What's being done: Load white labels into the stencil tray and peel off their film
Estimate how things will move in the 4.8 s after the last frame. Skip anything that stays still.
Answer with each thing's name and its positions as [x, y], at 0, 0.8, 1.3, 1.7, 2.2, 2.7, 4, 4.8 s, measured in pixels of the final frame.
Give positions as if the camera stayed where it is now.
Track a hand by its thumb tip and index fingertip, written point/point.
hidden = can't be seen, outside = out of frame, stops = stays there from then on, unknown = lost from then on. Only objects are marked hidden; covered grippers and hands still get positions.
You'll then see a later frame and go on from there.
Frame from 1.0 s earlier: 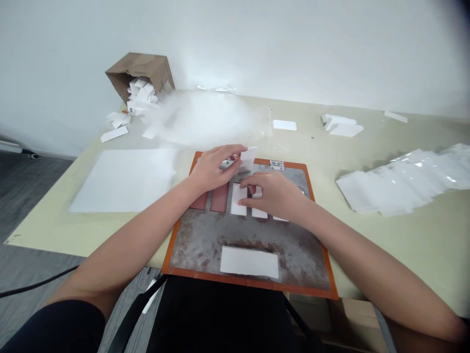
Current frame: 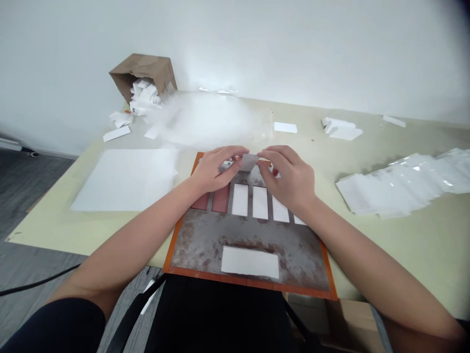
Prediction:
white rectangular label: [248, 162] [230, 153] [216, 157] [203, 160] [198, 187] [199, 192] stops
white rectangular label: [250, 162] [259, 161] [256, 161] [238, 159] [218, 195] stops
left hand: [240, 162]/[249, 154] [229, 145]/[230, 143] [217, 149]/[216, 151] [203, 149]/[202, 151] [202, 173]/[201, 173] [204, 178]/[204, 179] [205, 178]/[204, 180] [204, 182]/[205, 179]
right hand: [263, 162]/[257, 157] [274, 156]/[268, 158] [269, 157]/[265, 161] [255, 156]/[252, 160] [226, 183]/[229, 184] [225, 182]/[227, 184] [224, 183]/[225, 185] [225, 191]/[226, 188]

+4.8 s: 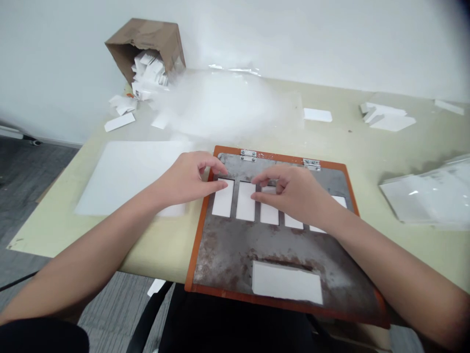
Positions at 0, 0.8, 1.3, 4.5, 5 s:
white rectangular label: [223, 198] [237, 214] stops
white rectangular label: [246, 201] [266, 216] stops
hinged metal stencil plate: [281, 228] [281, 228] [281, 228] [291, 96] [296, 104]
left hand: [227, 184]/[226, 178] [211, 126]/[201, 83] [199, 185]/[197, 164] [232, 121]/[229, 121] [241, 127]/[238, 123]

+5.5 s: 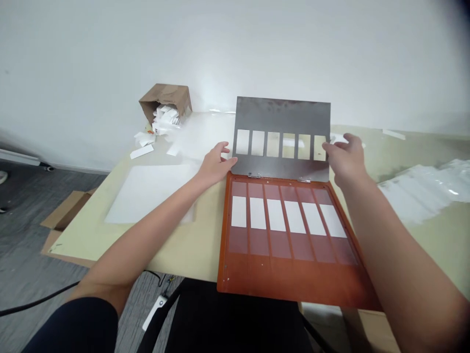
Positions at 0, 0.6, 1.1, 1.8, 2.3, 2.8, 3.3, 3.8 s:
left hand: [236, 159]/[232, 145] [237, 209]/[233, 215] unknown
right hand: [321, 142]/[335, 132] [244, 250]/[247, 226] [246, 213]/[249, 217] [246, 208]/[247, 213] [247, 208]/[244, 210] [247, 208]/[244, 210] [247, 203]/[240, 196] [249, 199]/[239, 187]

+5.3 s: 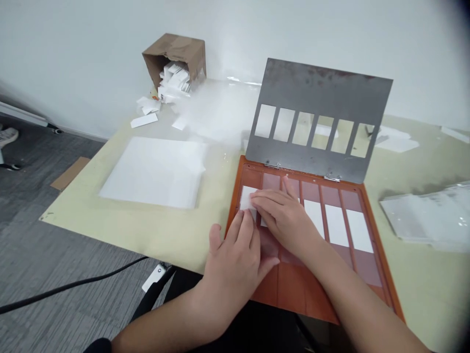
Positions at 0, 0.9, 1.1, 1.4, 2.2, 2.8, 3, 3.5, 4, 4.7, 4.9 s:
white rectangular label: [248, 201] [248, 201] [248, 201] [248, 200] [248, 199] [247, 202] [247, 202] [332, 197] [412, 215] [404, 217] [404, 217]
left hand: [275, 248]/[255, 219] [275, 247]/[255, 219] [275, 246]/[256, 218] [276, 246]/[256, 218] [272, 248]/[256, 219] [266, 251]/[253, 217] [267, 253]/[252, 218] [263, 258]/[254, 218] [285, 262]/[279, 224] [272, 249]/[270, 235] [277, 265]/[277, 255]
right hand: [261, 204]/[249, 206] [261, 204]/[249, 208] [263, 205]/[249, 208] [265, 205]/[250, 209] [263, 209]/[241, 207] [270, 197]/[255, 198] [257, 197]/[255, 194] [344, 195]/[348, 176] [422, 207]/[416, 192] [305, 204]/[294, 202] [279, 210]/[276, 207]

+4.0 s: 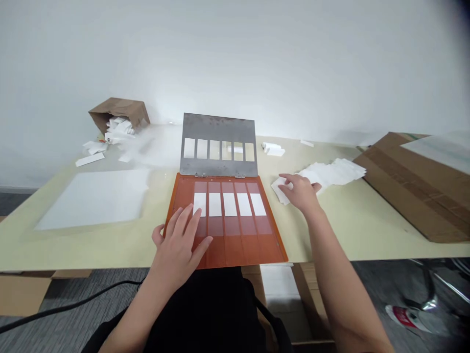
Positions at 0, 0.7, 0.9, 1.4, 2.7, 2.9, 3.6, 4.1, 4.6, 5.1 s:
left hand: [205, 235]/[200, 212] [196, 230]/[198, 223] [196, 236]/[200, 233] [201, 248]/[200, 237] [203, 249]/[199, 239] [203, 249]/[199, 240] [205, 232]/[199, 216] [209, 233]/[200, 213] [215, 240]/[200, 217] [217, 236]/[203, 216]
right hand: [282, 184]/[280, 178] [214, 195]/[210, 196] [203, 205]/[203, 204] [199, 216]/[204, 206] [199, 216]/[206, 209] [199, 216]/[206, 209] [202, 210]/[205, 210] [203, 211]/[207, 209] [205, 206]/[207, 208] [204, 202]/[205, 204]

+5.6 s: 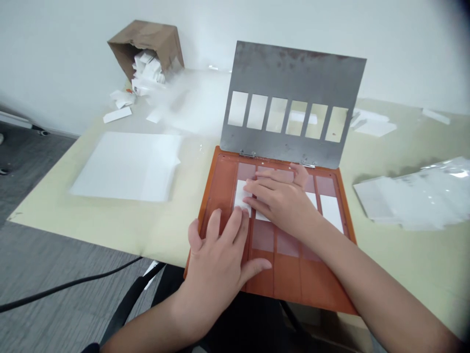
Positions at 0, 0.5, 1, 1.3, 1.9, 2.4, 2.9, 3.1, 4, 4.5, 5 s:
left hand: [268, 256]/[246, 213] [279, 262]/[250, 212] [276, 262]/[250, 211] [278, 261]/[250, 211] [281, 259]/[250, 211] [280, 260]/[251, 210] [278, 262]/[252, 213] [279, 262]/[252, 214] [280, 256]/[251, 217] [279, 260]/[251, 215] [273, 261]/[250, 212]
right hand: [248, 193]/[247, 195] [249, 193]/[245, 195] [249, 193]/[244, 193] [251, 188]/[246, 181] [254, 184]/[249, 169] [253, 196]/[247, 203] [254, 196]/[244, 204] [254, 196]/[245, 203] [253, 200]/[240, 205] [259, 198]/[238, 199] [275, 192]/[249, 198]

